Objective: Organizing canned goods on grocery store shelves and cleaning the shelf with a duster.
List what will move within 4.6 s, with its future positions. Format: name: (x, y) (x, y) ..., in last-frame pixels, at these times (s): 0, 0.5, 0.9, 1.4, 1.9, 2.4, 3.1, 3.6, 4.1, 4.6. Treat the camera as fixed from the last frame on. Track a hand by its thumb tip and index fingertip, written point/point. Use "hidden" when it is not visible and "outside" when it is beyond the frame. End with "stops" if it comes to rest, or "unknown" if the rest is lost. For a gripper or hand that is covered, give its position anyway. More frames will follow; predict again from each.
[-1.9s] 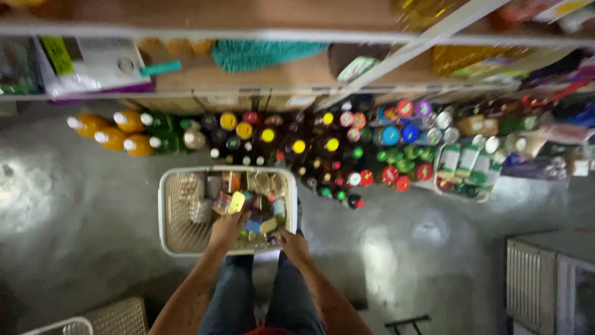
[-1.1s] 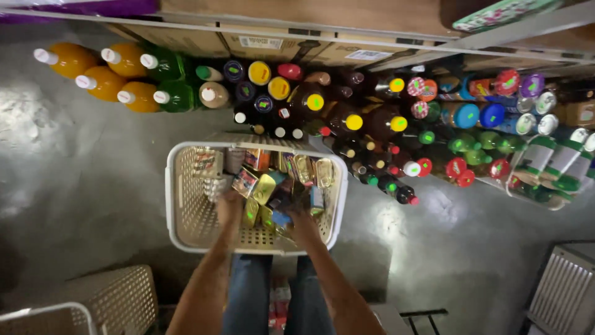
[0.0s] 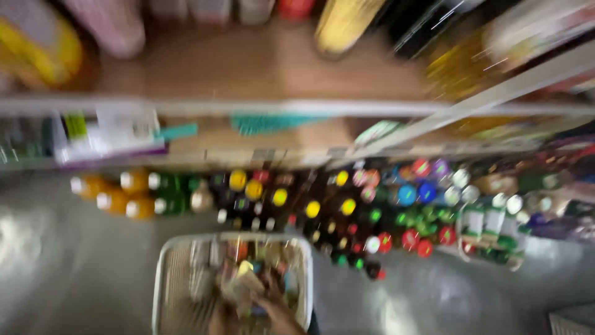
white Founders corned beef can: (244, 290) (578, 235) hidden hidden outside outside outside outside outside outside
right hand: (251, 286)/(255, 261) (413, 201)/(453, 158) unknown

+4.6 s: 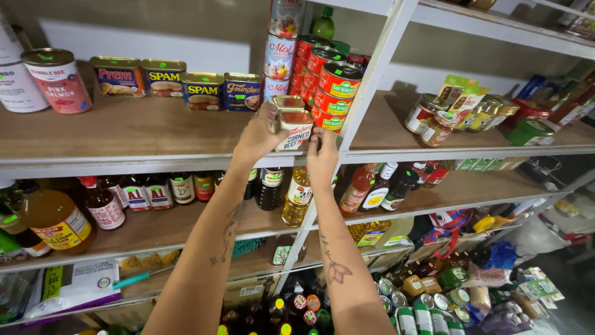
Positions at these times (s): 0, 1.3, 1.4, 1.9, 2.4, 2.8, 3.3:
left hand: (287, 130)/(274, 108) (294, 150)/(265, 104) stops

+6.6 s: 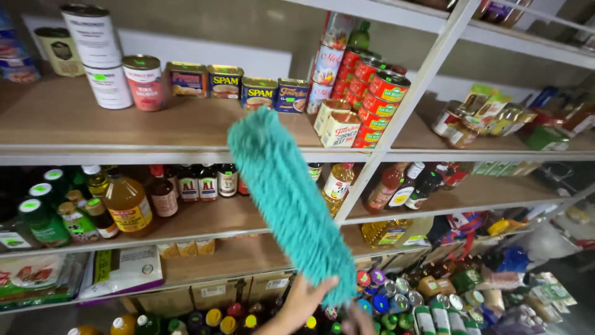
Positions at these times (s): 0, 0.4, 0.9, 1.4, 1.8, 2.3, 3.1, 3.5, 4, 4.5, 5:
teal microfiber duster: (296, 212) (343, 148) (250, 147) (261, 153) (320, 216) (508, 149) (458, 127) (463, 129) (461, 128) (470, 130) (435, 184)
left hand: (334, 284)/(317, 255) (325, 296)/(326, 269) (272, 303)/(278, 289) (244, 247)/(245, 228) (373, 280)/(366, 268) (485, 304)/(488, 292) (516, 277)/(509, 245) unknown
right hand: (349, 317)/(347, 306) (430, 195)/(404, 160) (345, 174)/(327, 151) (359, 225)/(353, 218) outside/(424, 317) (572, 224)/(568, 202) (492, 166)/(493, 167) (500, 167)/(509, 167) (510, 171)/(507, 156) (521, 187)/(527, 187) (466, 295)/(469, 275)

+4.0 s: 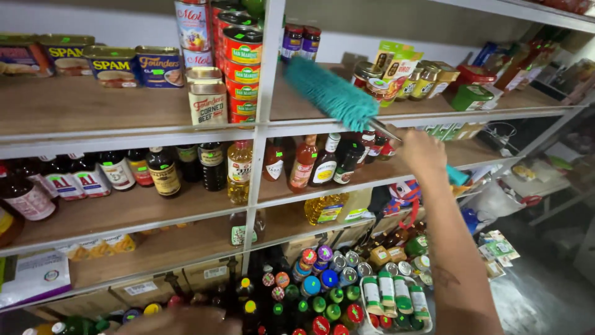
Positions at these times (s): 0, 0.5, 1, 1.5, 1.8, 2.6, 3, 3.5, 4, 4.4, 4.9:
teal microfiber duster: (342, 100) (352, 102) (329, 162) (208, 133) (150, 173) (149, 286) (257, 297) (317, 258) (309, 245) (291, 273) (278, 268)
right hand: (391, 144)/(389, 128) (402, 161)/(410, 160) (356, 275)/(360, 255) (297, 210)/(296, 186) (272, 237)/(269, 219) (261, 333)/(253, 304) outside (330, 301)/(336, 291) (311, 280)/(309, 277) (306, 328)/(311, 310) unknown

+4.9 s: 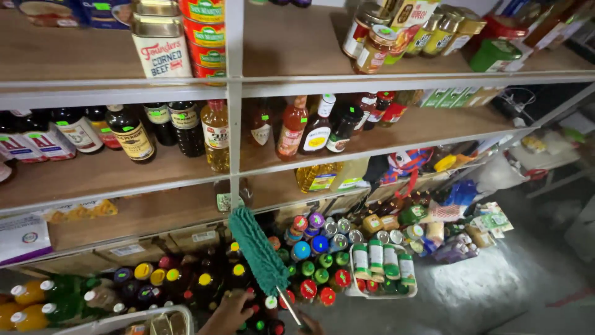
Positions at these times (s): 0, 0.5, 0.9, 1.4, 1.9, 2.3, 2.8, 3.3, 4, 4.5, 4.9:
teal microfiber duster: (263, 230) (239, 223) (159, 190) (131, 182) (123, 67) outside (34, 37) (260, 116) (289, 59) (317, 47) (346, 43)
left hand: (252, 312)/(252, 295) (257, 252)/(265, 224) (213, 227)/(191, 196) (184, 232)/(173, 198) (209, 174)/(221, 138) (126, 103)/(71, 57) (133, 109)/(78, 58) (269, 233)/(296, 226) (290, 190)/(302, 168) (291, 192)/(301, 172) (289, 192)/(298, 173)

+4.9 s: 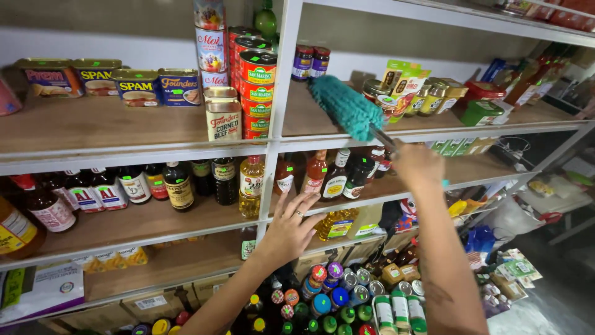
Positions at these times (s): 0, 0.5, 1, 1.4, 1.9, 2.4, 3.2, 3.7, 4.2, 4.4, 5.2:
teal microfiber duster: (353, 113) (344, 121) (343, 115) (318, 159) (287, 194) (189, 145) (129, 148) (230, 295) outside (288, 334) (284, 245)
left hand: (315, 234)/(323, 216) (316, 232)/(321, 205) (311, 234)/(314, 206) (308, 218)/(292, 194) (316, 267)/(313, 255) (195, 153)/(231, 167) (178, 181)/(188, 186) outside outside outside outside
right hand: (390, 158)/(392, 145) (381, 173)/(392, 174) (362, 203)/(371, 184) (327, 290)/(326, 285) (319, 311)/(328, 291) (310, 215)/(310, 186) (286, 213)/(282, 184) unknown

